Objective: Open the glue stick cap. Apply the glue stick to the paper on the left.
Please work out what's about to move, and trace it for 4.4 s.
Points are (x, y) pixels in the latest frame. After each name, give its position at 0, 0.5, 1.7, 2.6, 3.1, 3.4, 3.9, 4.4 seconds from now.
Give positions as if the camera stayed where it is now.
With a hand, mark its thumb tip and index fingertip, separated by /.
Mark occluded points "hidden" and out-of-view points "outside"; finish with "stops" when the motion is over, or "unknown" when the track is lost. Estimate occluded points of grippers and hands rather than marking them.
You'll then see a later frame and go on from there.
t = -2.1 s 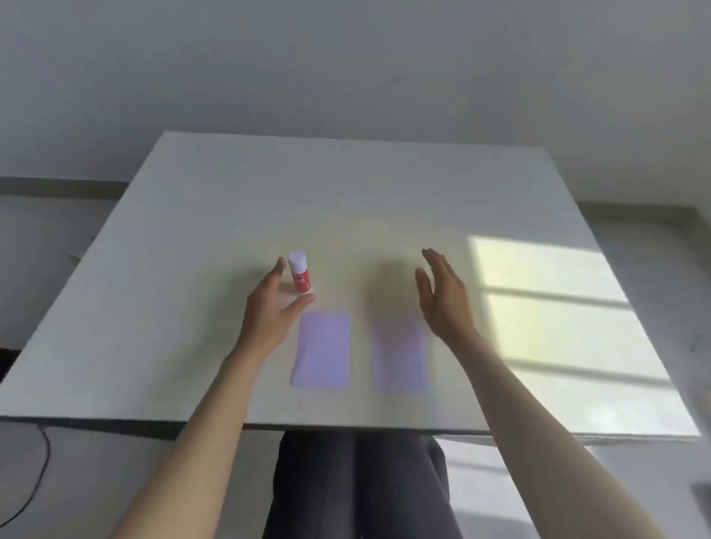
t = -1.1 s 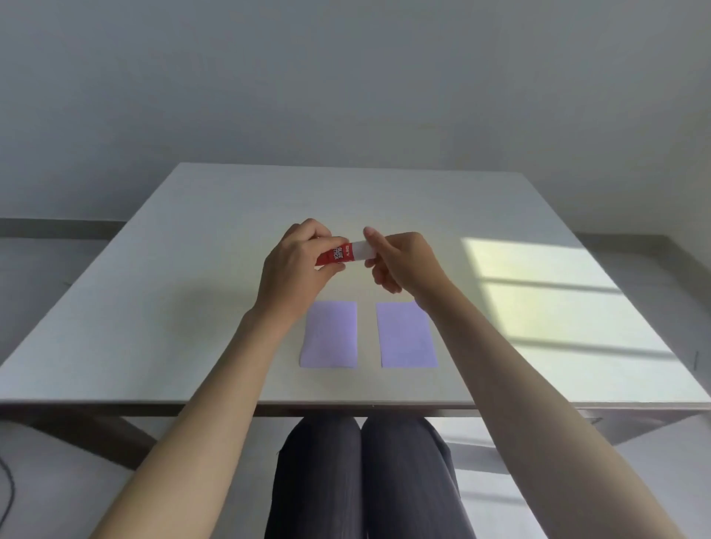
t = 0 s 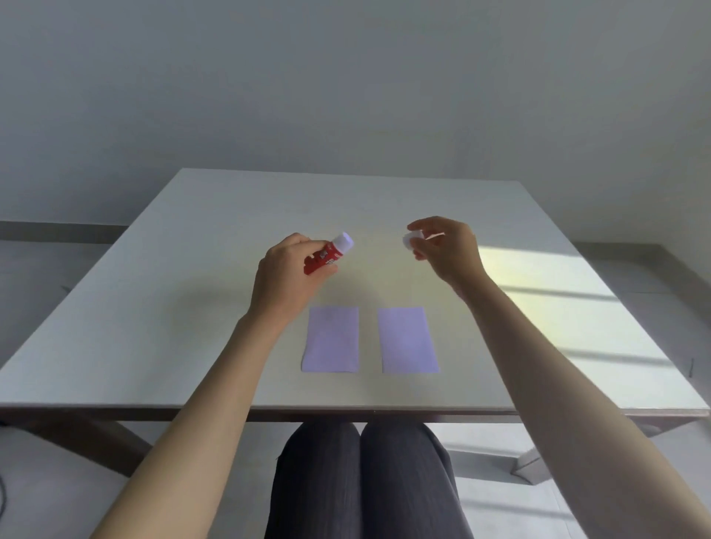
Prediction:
red glue stick: (327, 255) (320, 255) (325, 251) (341, 242) (341, 246) (365, 242) (351, 294) (342, 318)
white glue stick cap: (412, 239) (436, 273) stops
left hand: (334, 266)/(331, 251) (326, 259)/(323, 248) (330, 248)/(330, 241) (343, 242)/(345, 232) (344, 247)/(344, 237) (337, 263)/(335, 232) (316, 355)/(323, 306) (319, 361)/(325, 306)
right hand: (415, 240)/(409, 231) (437, 272)/(434, 257) (352, 264)/(341, 281) (369, 253)/(354, 283) (369, 251)/(350, 282) (375, 243)/(372, 253) (346, 296)/(346, 299) (331, 321)/(335, 320)

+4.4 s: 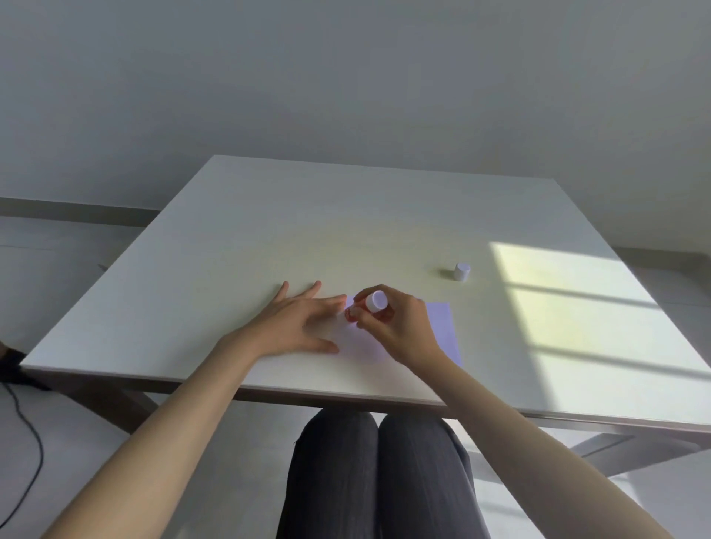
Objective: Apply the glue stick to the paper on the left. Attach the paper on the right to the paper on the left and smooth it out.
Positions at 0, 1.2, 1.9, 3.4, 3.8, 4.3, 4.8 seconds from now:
red glue stick: (367, 308) (399, 335) (382, 305) (344, 262) (322, 256) stops
purple paper with writing on one side: (361, 331) (361, 331) (361, 331) (361, 331) (361, 331) (355, 340) (404, 286)
left hand: (340, 349)/(348, 296) (339, 350)/(346, 300) (340, 349)/(346, 297) (354, 262)/(355, 279) (328, 255)/(324, 273) (307, 253)/(297, 236) (380, 305)/(382, 308)
right hand: (356, 310)/(359, 309) (387, 336)/(389, 334) (372, 308)/(375, 306) (383, 309)/(366, 315) (331, 374)/(342, 360) (372, 365)/(369, 370) (433, 319)/(432, 323)

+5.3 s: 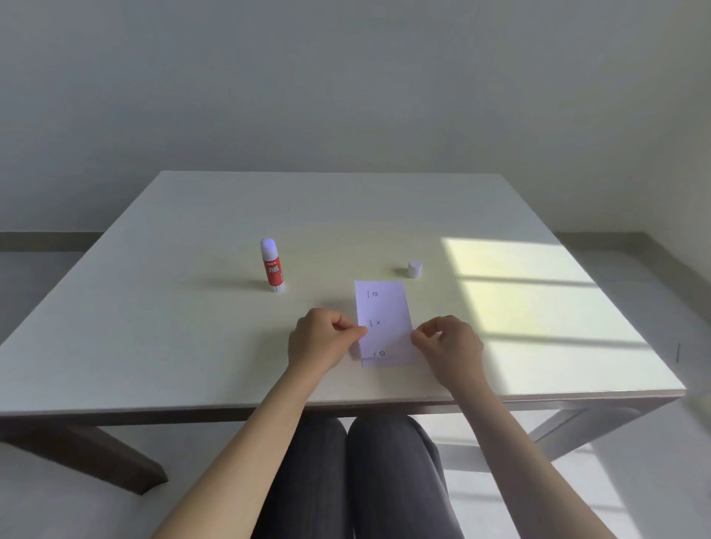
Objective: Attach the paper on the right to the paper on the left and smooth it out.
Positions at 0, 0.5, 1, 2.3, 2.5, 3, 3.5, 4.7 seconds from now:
purple paper with writing on one side: (384, 321) (387, 327) (385, 332) (355, 325) (356, 323) (351, 324) stops
left hand: (365, 326)/(357, 337) (365, 335)/(356, 343) (369, 336)/(359, 310) (344, 348)/(338, 297) (346, 348)/(339, 297) (344, 349)/(337, 297) (344, 349)/(337, 297) (334, 332)/(330, 294)
right hand: (414, 333)/(417, 340) (414, 342)/(417, 347) (417, 345)/(411, 314) (368, 320)/(351, 289) (352, 350)/(333, 312) (364, 378)/(335, 332) (372, 364)/(347, 326) (365, 338)/(353, 300)

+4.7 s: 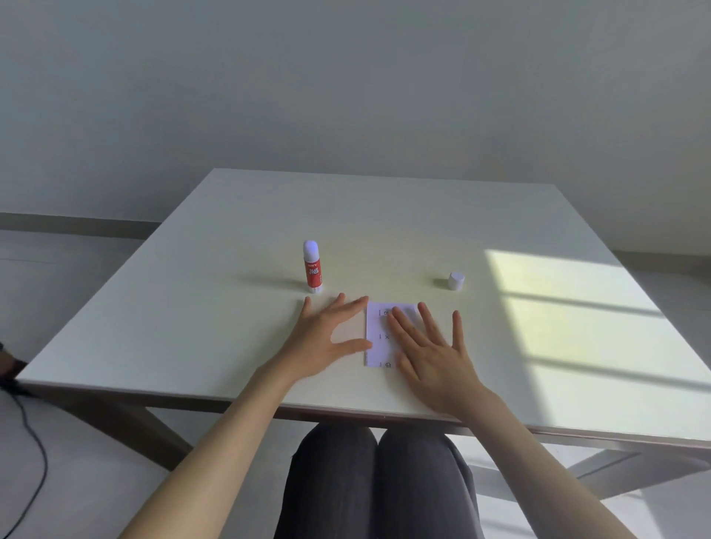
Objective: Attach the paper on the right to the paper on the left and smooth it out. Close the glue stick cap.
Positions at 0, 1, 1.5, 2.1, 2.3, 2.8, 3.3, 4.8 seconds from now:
red glue stick: (313, 268) (351, 261) (352, 261) (353, 258) (347, 258) (336, 266) (342, 275) (330, 258)
white glue stick cap: (455, 281) (455, 281) (455, 281) (455, 281) (455, 281) (455, 281) (431, 281) (331, 243)
purple paper with writing on one side: (391, 335) (379, 353) stops
left hand: (369, 340)/(367, 301) (354, 253)/(360, 249) (354, 251)/(360, 249) (353, 249)/(358, 244) (346, 247)/(352, 244) (353, 255)/(341, 251) (357, 285)/(349, 272) (348, 262)/(323, 261)
right hand: (400, 349)/(391, 309) (370, 281)/(356, 294) (365, 282)/(364, 292) (357, 293)/(377, 289) (377, 267)/(343, 293) (369, 297)/(390, 258) (434, 287)/(431, 270) (422, 269)/(428, 298)

